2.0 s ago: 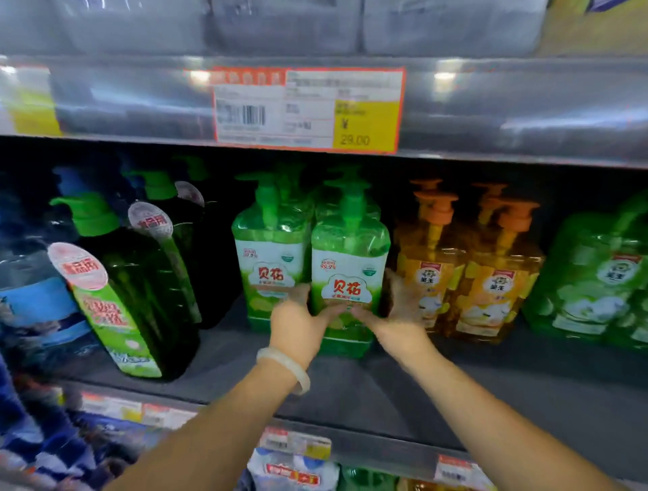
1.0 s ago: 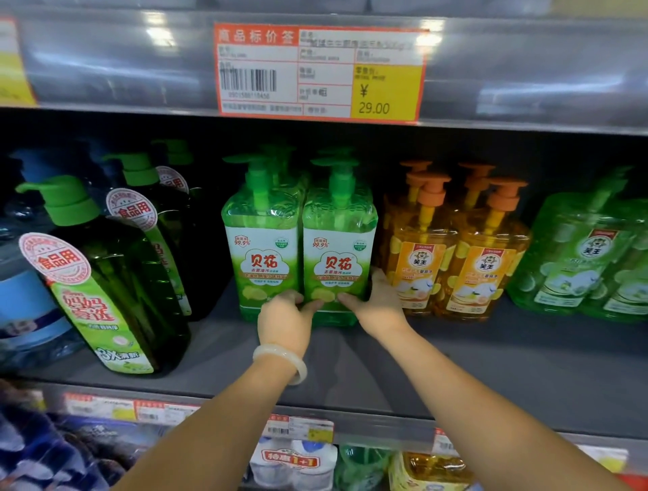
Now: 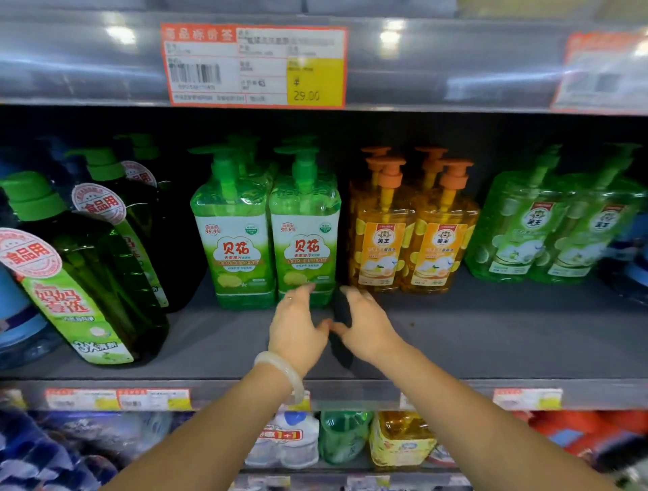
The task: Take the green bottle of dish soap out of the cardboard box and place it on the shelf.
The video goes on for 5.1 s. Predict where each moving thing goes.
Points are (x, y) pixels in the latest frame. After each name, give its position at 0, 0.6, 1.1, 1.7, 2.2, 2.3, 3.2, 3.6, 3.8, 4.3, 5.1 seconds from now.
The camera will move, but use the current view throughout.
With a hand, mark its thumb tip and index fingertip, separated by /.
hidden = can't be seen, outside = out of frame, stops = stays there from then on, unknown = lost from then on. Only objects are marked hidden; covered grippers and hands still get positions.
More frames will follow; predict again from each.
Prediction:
green dish soap pump bottle: hidden outside outside outside outside outside outside outside outside hidden (355, 452)
left hand: (328, 316)/(312, 279) outside outside outside outside outside outside outside unknown
right hand: (328, 322)/(337, 284) outside unknown

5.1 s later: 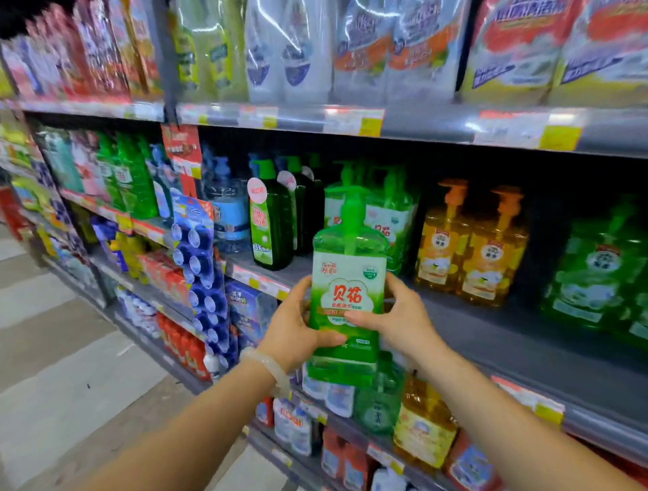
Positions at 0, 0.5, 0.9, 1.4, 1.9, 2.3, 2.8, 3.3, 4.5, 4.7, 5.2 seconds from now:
green dish soap pump bottle: (347, 299) (327, 233) (335, 230) (340, 227) (344, 227) (342, 226) stops
left hand: (344, 337)/(325, 279) (316, 256)/(311, 216) (324, 252)/(319, 217) (328, 248)/(324, 218) (331, 248)/(328, 221) (331, 249)/(327, 221) (326, 282)/(329, 256) outside/(558, 428) unknown
right hand: (344, 317)/(359, 274) (313, 245)/(336, 223) (323, 240)/(347, 228) (330, 239)/(347, 226) (335, 245)/(356, 226) (336, 244)/(357, 227) (335, 274)/(358, 252) outside unknown

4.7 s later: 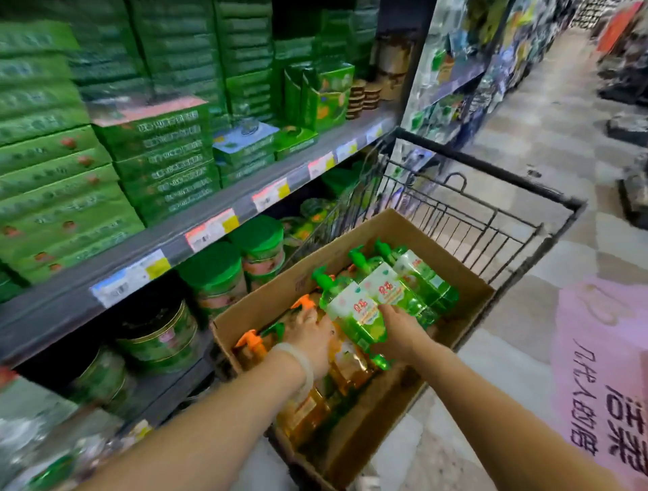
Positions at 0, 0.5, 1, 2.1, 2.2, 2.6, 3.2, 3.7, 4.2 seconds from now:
left hand: (325, 353)/(328, 307) (383, 320)/(339, 324) (378, 324)/(335, 318) unknown
right hand: (368, 347)/(379, 301) (363, 326)/(365, 315) (366, 318)/(365, 304) unknown

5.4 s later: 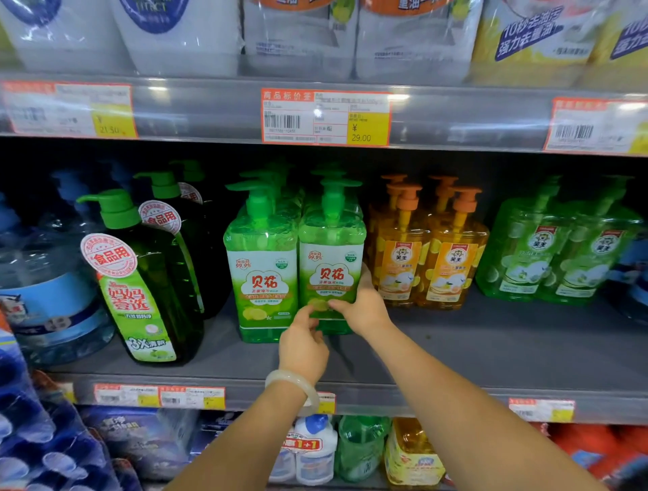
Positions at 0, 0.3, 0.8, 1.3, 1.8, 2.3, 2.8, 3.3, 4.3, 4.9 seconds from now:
green dish soap pump bottle: (331, 265) (333, 255) (329, 253) (312, 240) stops
left hand: (313, 330)/(316, 303) (319, 323)/(316, 292) (321, 323)/(314, 289) (416, 351)/(413, 314) outside outside outside outside outside outside
right hand: (331, 301)/(357, 260) (331, 288)/(355, 249) (329, 286)/(355, 249) (425, 361)/(427, 322) outside outside outside outside outside outside

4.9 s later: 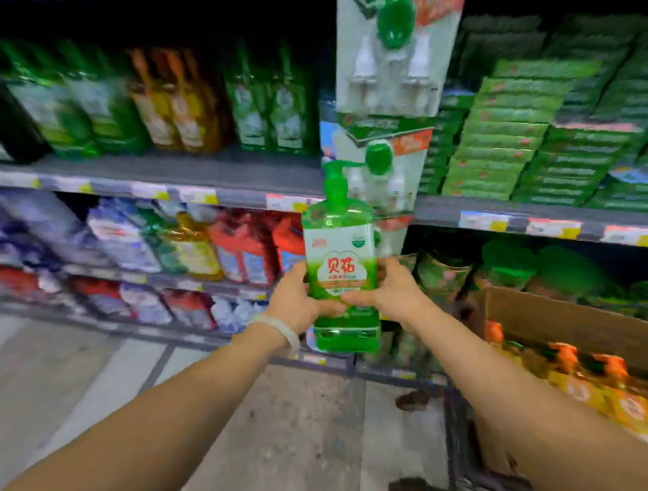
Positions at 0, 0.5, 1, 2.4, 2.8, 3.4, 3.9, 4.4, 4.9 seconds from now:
green dish soap pump bottle: (342, 271) (127, 259) (57, 150) (69, 114) (67, 108) stops
left hand: (342, 313)/(327, 270) (132, 294)/(107, 257) (57, 176)/(32, 142) (53, 132)/(42, 137) (68, 151)/(73, 147) (156, 213)/(178, 188) (298, 368)/(343, 348) (550, 375)/(584, 366) (612, 395)/(640, 381)
right hand: (344, 300)/(359, 272) (126, 281)/(146, 246) (54, 173)/(78, 147) (66, 135)/(93, 118) (68, 152)/(96, 134) (163, 218)/(190, 200) (303, 418)/(361, 400) (584, 423)/outside outside

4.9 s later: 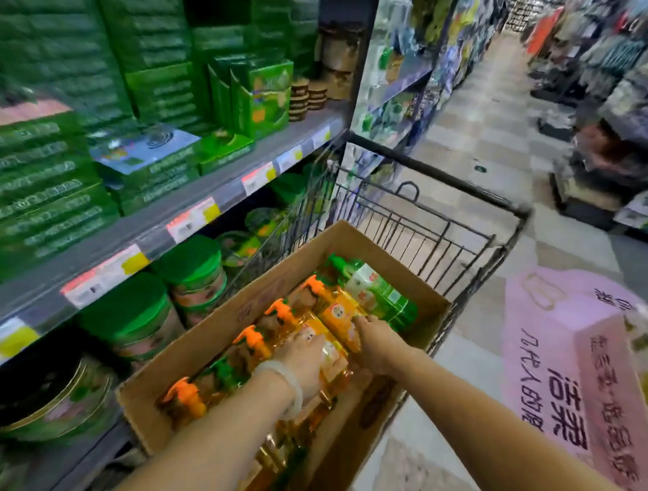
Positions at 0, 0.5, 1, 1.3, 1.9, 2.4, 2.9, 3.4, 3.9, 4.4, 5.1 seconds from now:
green dish soap pump bottle: (378, 295) (372, 289) (377, 289) (368, 274) (231, 409) hidden hidden hidden hidden hidden hidden
left hand: (318, 374)/(319, 335) (361, 331)/(353, 311) (377, 311)/(352, 297) (383, 291)/(359, 283) (288, 444)/(207, 427) unknown
right hand: (349, 357)/(353, 318) (373, 304)/(382, 274) (376, 295)/(382, 279) (379, 281)/(371, 264) (259, 431)/(228, 396) unknown

